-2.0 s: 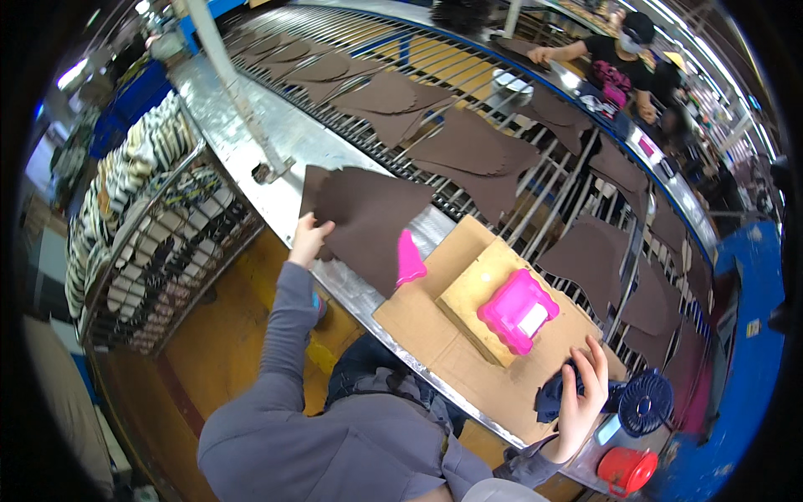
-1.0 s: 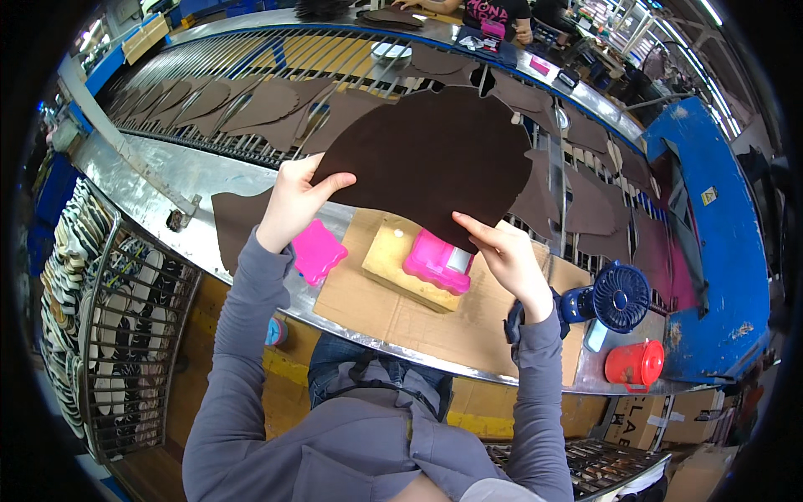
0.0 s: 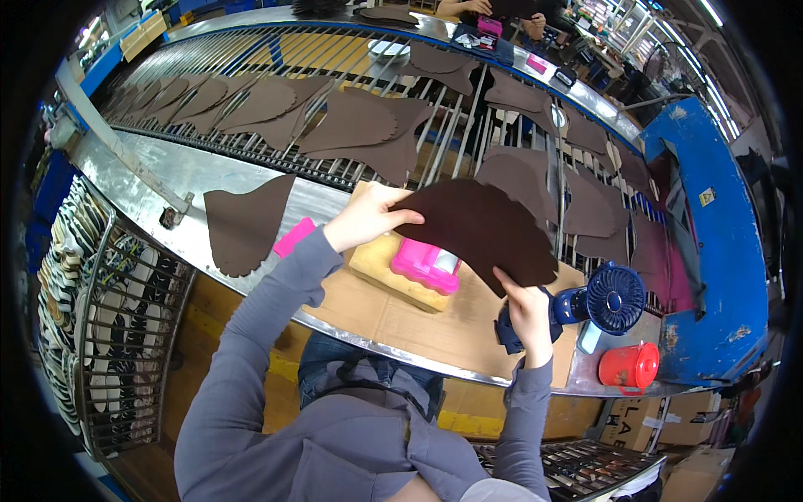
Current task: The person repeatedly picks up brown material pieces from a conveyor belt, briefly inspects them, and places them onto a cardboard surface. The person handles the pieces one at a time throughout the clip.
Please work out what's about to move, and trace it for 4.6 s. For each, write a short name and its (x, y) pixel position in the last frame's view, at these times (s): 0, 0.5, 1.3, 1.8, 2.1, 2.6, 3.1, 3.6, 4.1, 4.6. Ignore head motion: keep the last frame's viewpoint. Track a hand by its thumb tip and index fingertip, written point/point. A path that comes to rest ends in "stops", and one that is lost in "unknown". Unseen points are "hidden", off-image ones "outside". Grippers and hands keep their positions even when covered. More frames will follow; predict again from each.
brown scalloped material piece: (483, 226) (573, 272) (538, 112) (519, 152) (514, 146) (526, 151) stops
brown scalloped material piece: (245, 223) (245, 223) (245, 223) (245, 223) (245, 216) (246, 218) (238, 116) (435, 145) (398, 168) (398, 173)
left hand: (416, 222)/(422, 209) (518, 258)/(529, 242) (432, 64)/(449, 30) (241, 254)/(224, 244) (259, 253)/(232, 232) (253, 255)/(213, 255) (212, 143)/(209, 129) (353, 216)/(357, 190) (316, 175)/(318, 167) (315, 181)/(317, 172)
right hand: (512, 292)/(497, 270) (588, 336)/(579, 315) (569, 147)/(571, 126) (518, 171)/(532, 164) (521, 165)/(527, 158) (592, 236)/(595, 217) (504, 229)/(491, 201) (496, 206)/(487, 190) (455, 242)/(428, 207) (456, 241)/(428, 211)

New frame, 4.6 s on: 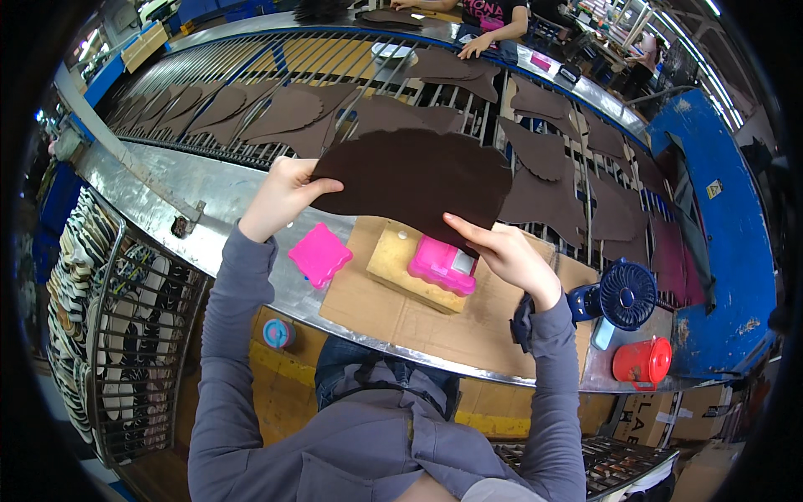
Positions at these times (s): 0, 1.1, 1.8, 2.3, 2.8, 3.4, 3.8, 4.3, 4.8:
brown scalloped material piece: (417, 178) (621, 294) (579, 189) (539, 159) (555, 160) (534, 181) (549, 184) stops
brown scalloped material piece: (386, 115) (386, 115) (386, 115) (386, 115) (386, 115) (386, 115) (415, 140) (439, 147) (448, 149)
left hand: (333, 187)/(334, 178) (557, 274)/(567, 267) (522, 159)/(539, 161) (469, 120)/(486, 132) (264, 174)/(276, 164) (319, 165)/(324, 161) (401, 152)/(374, 142) (420, 152)/(404, 135) (434, 161)/(416, 140)
right hand: (473, 243)/(446, 214) (637, 346)/(633, 323) (651, 256)/(627, 212) (585, 190)/(564, 162) (565, 186)/(579, 171) (551, 200)/(561, 196) (600, 255)/(616, 239) (579, 277)/(593, 263) (578, 297)/(591, 285)

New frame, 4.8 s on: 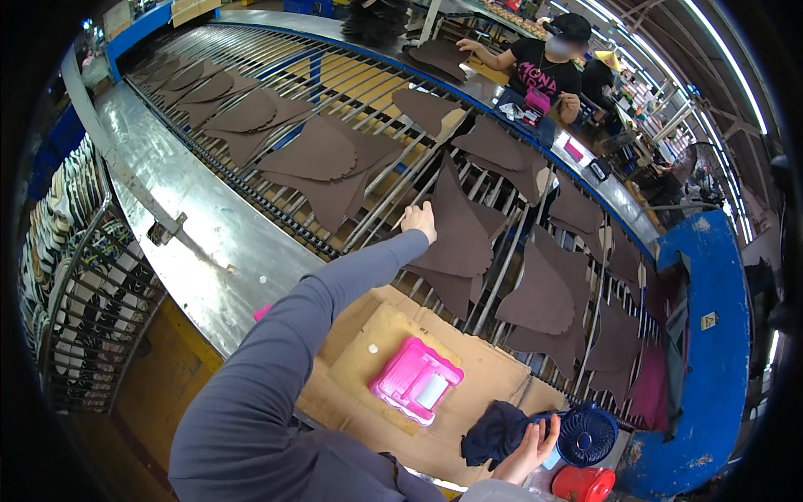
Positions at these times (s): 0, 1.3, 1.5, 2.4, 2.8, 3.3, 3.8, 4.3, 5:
brown scalloped material piece: (454, 232) (215, 280) (226, 278) (217, 260) (509, 274) (437, 266) (418, 279) (444, 337) (512, 424)
left hand: (435, 240)/(424, 212) (206, 296)/(203, 300) (221, 318)/(224, 321) (211, 274)/(229, 219) (320, 382)/(389, 244) (315, 255)/(325, 237) (309, 264)/(319, 246) (359, 302)/(361, 295) (463, 385)/(477, 378)
right hand: (538, 429)/(555, 418) (519, 415)/(532, 400) (507, 420)/(523, 405) (468, 432)/(477, 408) (507, 399)/(601, 351) (451, 378)/(446, 360) (445, 380)/(432, 364) (476, 415)/(462, 398) (515, 463)/(515, 452)

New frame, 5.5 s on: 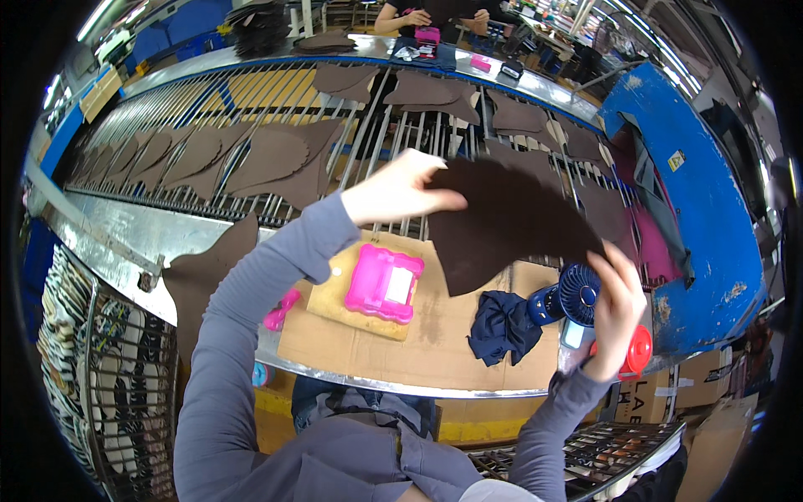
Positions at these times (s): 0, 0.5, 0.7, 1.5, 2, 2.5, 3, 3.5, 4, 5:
brown scalloped material piece: (508, 223) (437, 142) (444, 161) (451, 178) stops
brown scalloped material piece: (205, 276) (205, 276) (205, 276) (205, 276) (214, 285) (211, 290) (184, 226) (327, 179) (316, 177) (403, 232)
left hand: (457, 205)/(468, 187) (403, 160)/(402, 144) (415, 175)/(414, 162) (411, 180)/(407, 178) (216, 290)/(198, 284) (198, 331)/(180, 326) (238, 295)/(192, 268) (242, 262)/(244, 242) (250, 238)/(251, 227) (314, 252)/(296, 252)
right hand: (604, 282)/(598, 256) (565, 326)/(565, 307) (574, 359)/(577, 341) (572, 368)/(573, 353) (564, 332)/(561, 319) (518, 330)/(509, 317) (301, 322)/(279, 281) (421, 262)/(403, 252) (406, 268)/(389, 247) (463, 301)/(446, 285)

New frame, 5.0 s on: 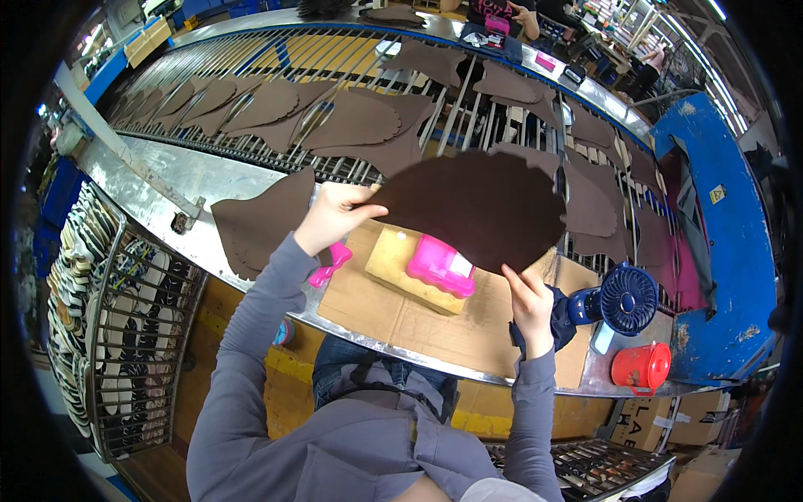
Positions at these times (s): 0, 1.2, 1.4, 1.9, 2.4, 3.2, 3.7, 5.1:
brown scalloped material piece: (477, 207) (564, 158) (522, 165) (516, 196) (544, 198) stops
brown scalloped material piece: (261, 223) (261, 223) (261, 223) (261, 223) (261, 223) (283, 210) (316, 224) (426, 171)
left hand: (384, 212)/(365, 209) (505, 170)/(516, 159) (476, 168)/(489, 163) (475, 186)/(469, 179) (236, 206)/(234, 193) (237, 232)/(238, 224) (293, 244)/(259, 236) (329, 185)/(334, 177)
right hand: (516, 286)/(506, 267) (608, 213)/(611, 194) (563, 187)/(561, 174) (564, 203)/(567, 196) (600, 291)/(597, 283) (495, 308)/(491, 292) (477, 313)/(469, 295) (475, 240)/(448, 214)

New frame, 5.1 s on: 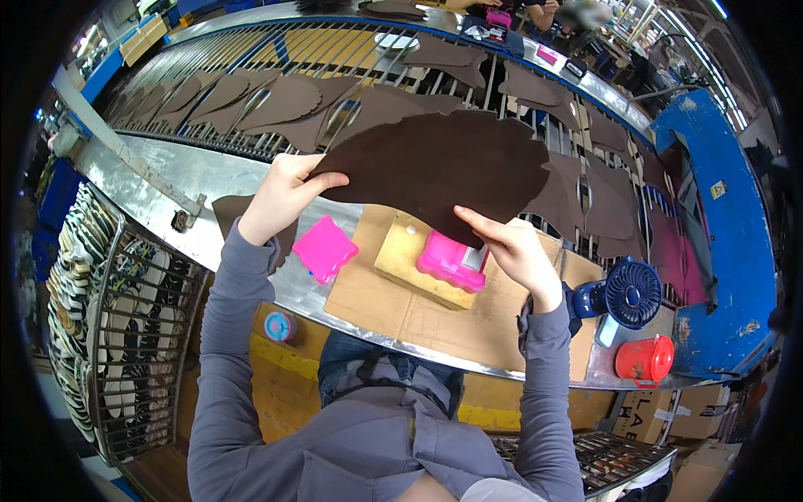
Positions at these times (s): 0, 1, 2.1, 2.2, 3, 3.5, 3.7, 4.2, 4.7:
brown scalloped material piece: (439, 166) (523, 258) (546, 224) (541, 218) (568, 148) (556, 163) (561, 160) stops
brown scalloped material piece: (236, 216) (236, 216) (236, 216) (236, 216) (236, 216) (291, 189) (280, 193) (247, 220) (379, 162)
left hand: (338, 180)/(343, 172) (436, 222)/(461, 216) (491, 196)/(505, 179) (488, 197)/(505, 180) (227, 194)/(230, 186) (260, 230)/(245, 216) (278, 247)/(251, 225) (246, 244)/(232, 239) (312, 138)/(331, 107)
right hand: (486, 235)/(460, 209) (531, 294)/(522, 278) (602, 192)/(605, 130) (593, 189)/(589, 132) (574, 182)/(579, 180) (565, 187)/(569, 187) (580, 174)/(588, 178) (595, 247)/(598, 226) (458, 201)/(432, 180)

